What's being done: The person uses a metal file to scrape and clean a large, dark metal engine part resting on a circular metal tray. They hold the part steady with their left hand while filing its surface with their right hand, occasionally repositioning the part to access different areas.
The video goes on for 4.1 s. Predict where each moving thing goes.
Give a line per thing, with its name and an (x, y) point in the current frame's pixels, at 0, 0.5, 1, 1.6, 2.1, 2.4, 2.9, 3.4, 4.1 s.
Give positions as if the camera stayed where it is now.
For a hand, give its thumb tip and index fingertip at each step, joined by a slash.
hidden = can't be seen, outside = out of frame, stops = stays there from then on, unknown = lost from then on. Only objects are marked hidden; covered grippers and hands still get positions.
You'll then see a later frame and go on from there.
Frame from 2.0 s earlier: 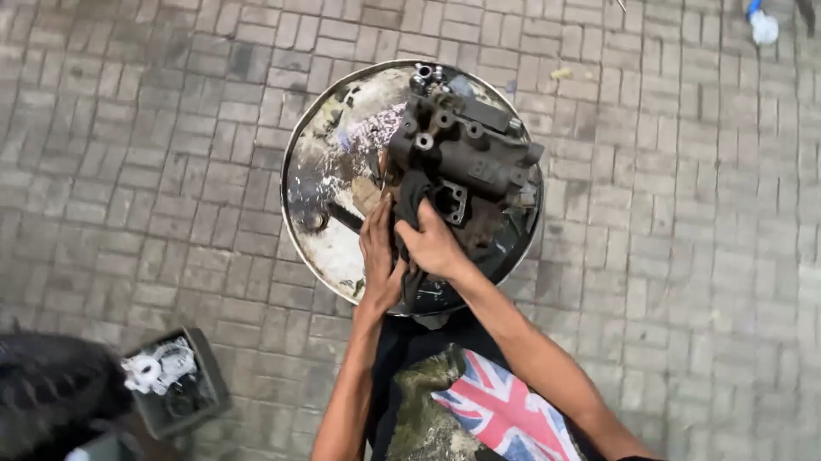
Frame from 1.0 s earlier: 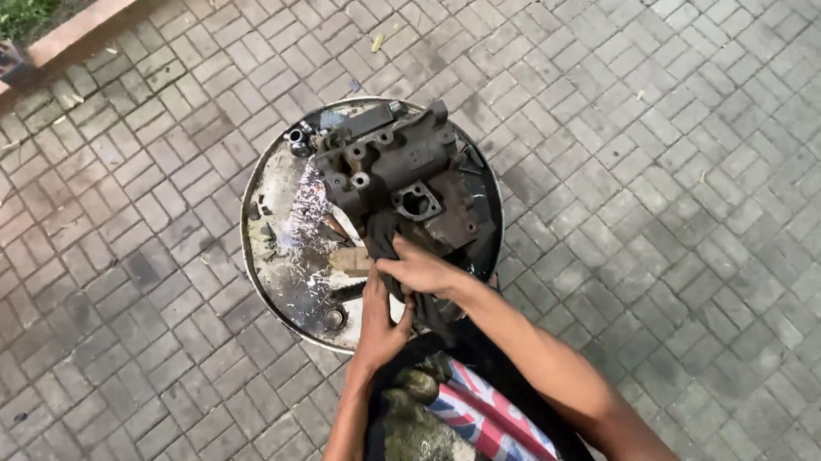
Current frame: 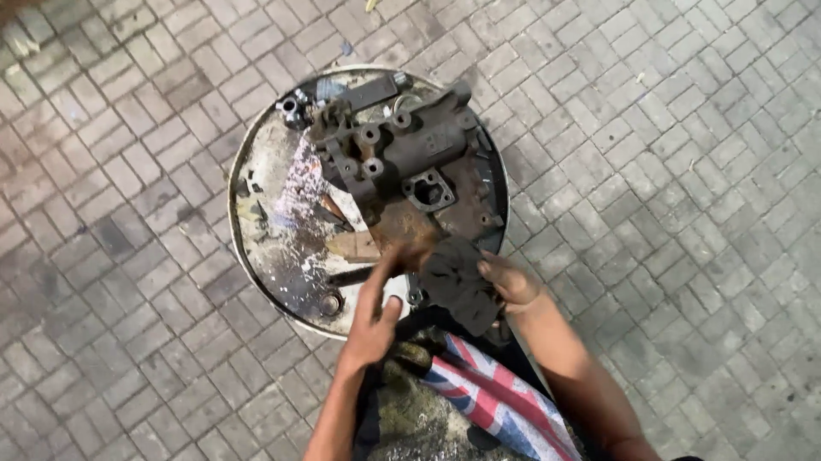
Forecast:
dark cloth rag: (458, 282) (427, 309) (285, 298) (313, 247) (323, 271) stops
long dark file-like wire brush: (350, 277) (350, 277) (350, 277) (350, 277) (350, 277) (376, 296) (443, 316) (530, 177) (451, 142)
left hand: (392, 298)/(403, 247) (369, 319)/(355, 337) (299, 307)/(294, 323) (371, 302)/(352, 272) (360, 303)/(344, 272) (362, 312)/(347, 297) (395, 308)/(397, 295) (373, 204)/(319, 162) (382, 165)/(345, 131)
right hand: (473, 271)/(452, 272) (487, 305)/(474, 312) (477, 303)/(472, 292) (513, 208)/(505, 195) (506, 219)/(500, 208) (544, 196)/(534, 183) (436, 305)/(443, 338) (540, 196)/(540, 188) (470, 163)/(477, 144)

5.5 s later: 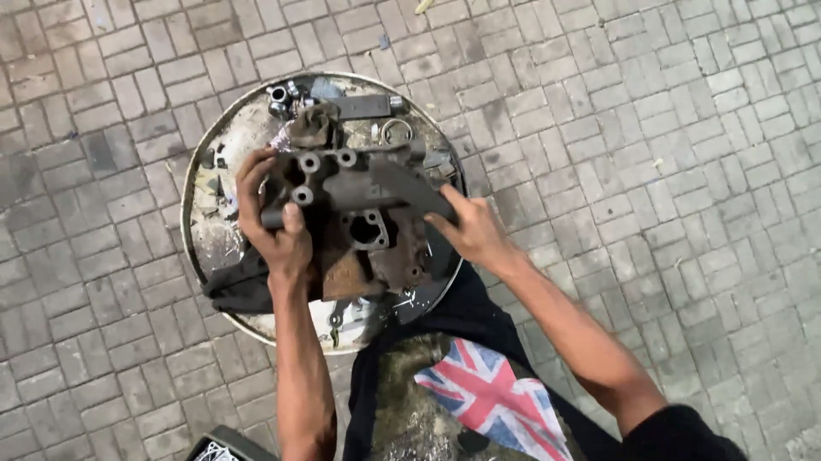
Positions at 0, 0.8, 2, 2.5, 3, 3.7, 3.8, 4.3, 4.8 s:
long dark file-like wire brush: (414, 191) (489, 236) (416, 201) (459, 209) (416, 201) (481, 184) (511, 182) (421, 208) (448, 185)
right hand: (426, 216)/(433, 207) (507, 249)/(493, 275) (435, 213)/(447, 214) (466, 220)/(485, 225) (419, 212)/(447, 215) (491, 196)/(514, 205) (520, 194)/(533, 205) (443, 218)/(462, 180) (464, 200)/(503, 160)

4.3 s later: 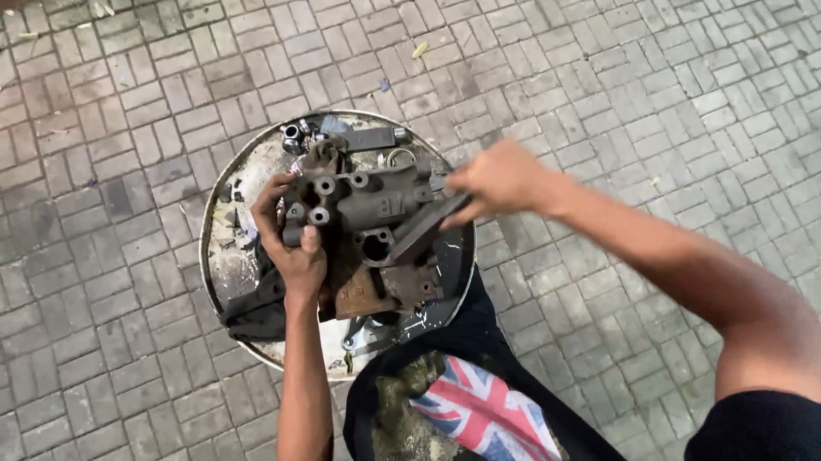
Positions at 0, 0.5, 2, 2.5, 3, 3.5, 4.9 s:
long dark file-like wire brush: (428, 224) (452, 201) (437, 226) (449, 200) (429, 225) (435, 209) (432, 238)
right hand: (450, 232)/(466, 196) (470, 213)/(504, 173) (455, 235)/(486, 207) (471, 211)/(508, 180) (444, 234)/(478, 205) (445, 222)/(487, 194) (451, 252)/(488, 226)

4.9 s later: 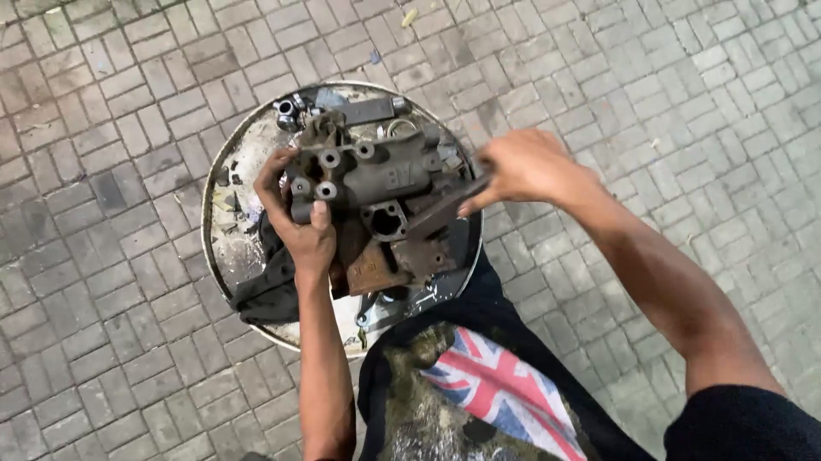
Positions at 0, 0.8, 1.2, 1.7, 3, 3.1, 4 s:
long dark file-like wire brush: (445, 207) (417, 185) (475, 194) (482, 194) (446, 198) (420, 201) (488, 176)
right hand: (465, 220)/(502, 191) (426, 195)/(453, 194) (476, 201)/(485, 211) (511, 187)/(514, 200) (472, 200)/(480, 204) (443, 203)/(461, 194) (514, 171)/(520, 189)

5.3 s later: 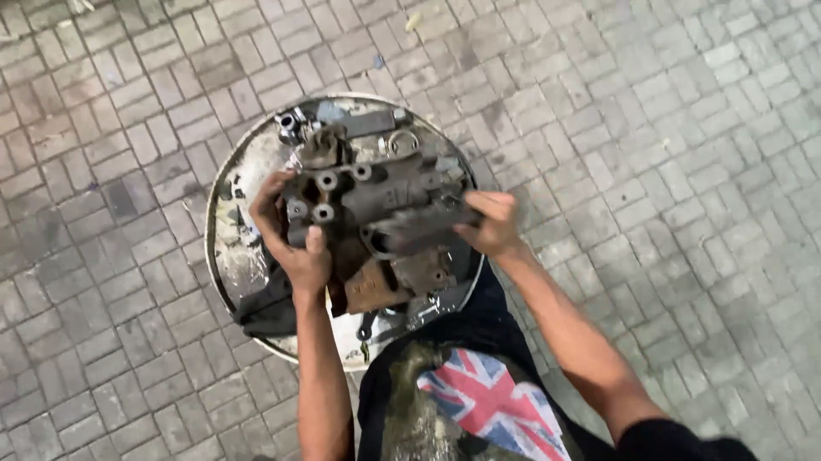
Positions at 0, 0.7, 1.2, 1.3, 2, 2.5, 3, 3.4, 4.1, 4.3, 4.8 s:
long dark file-like wire brush: (427, 227) (458, 225) (432, 227) (463, 225) (447, 228) (493, 201) (438, 222) (428, 225) (407, 232) (439, 228) (459, 221)
right hand: (450, 221)/(468, 217) (477, 222)/(491, 231) (451, 233)/(484, 223) (475, 229)/(511, 220) (458, 232)/(490, 215) (502, 208)/(541, 212) (454, 225)/(485, 221) (445, 225)/(483, 218) (421, 234)/(460, 224) (452, 231)/(493, 217) (464, 226)/(501, 221)

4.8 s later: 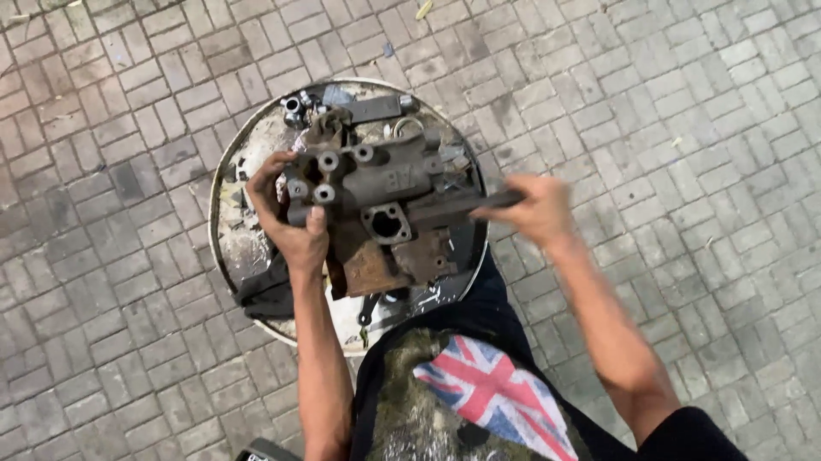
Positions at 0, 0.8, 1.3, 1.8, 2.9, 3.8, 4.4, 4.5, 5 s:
long dark file-like wire brush: (462, 207) (458, 243) (454, 210) (475, 204) (465, 209) (442, 211) (439, 214) (437, 219) (464, 211)
left hand: (324, 203)/(279, 166) (338, 157)/(311, 140) (352, 154)/(335, 160) (343, 160)/(335, 160) (340, 151)/(338, 155) (341, 154)/(337, 156) (346, 162)/(340, 162) (340, 161)/(332, 161) (335, 156)/(333, 156)
right hand: (466, 213)/(505, 208) (474, 252)/(488, 253) (471, 214)/(503, 203) (491, 213)/(515, 203) (475, 217)/(511, 217) (452, 218)/(486, 220) (453, 220)/(488, 216) (450, 226)/(482, 222) (474, 222)/(508, 218)

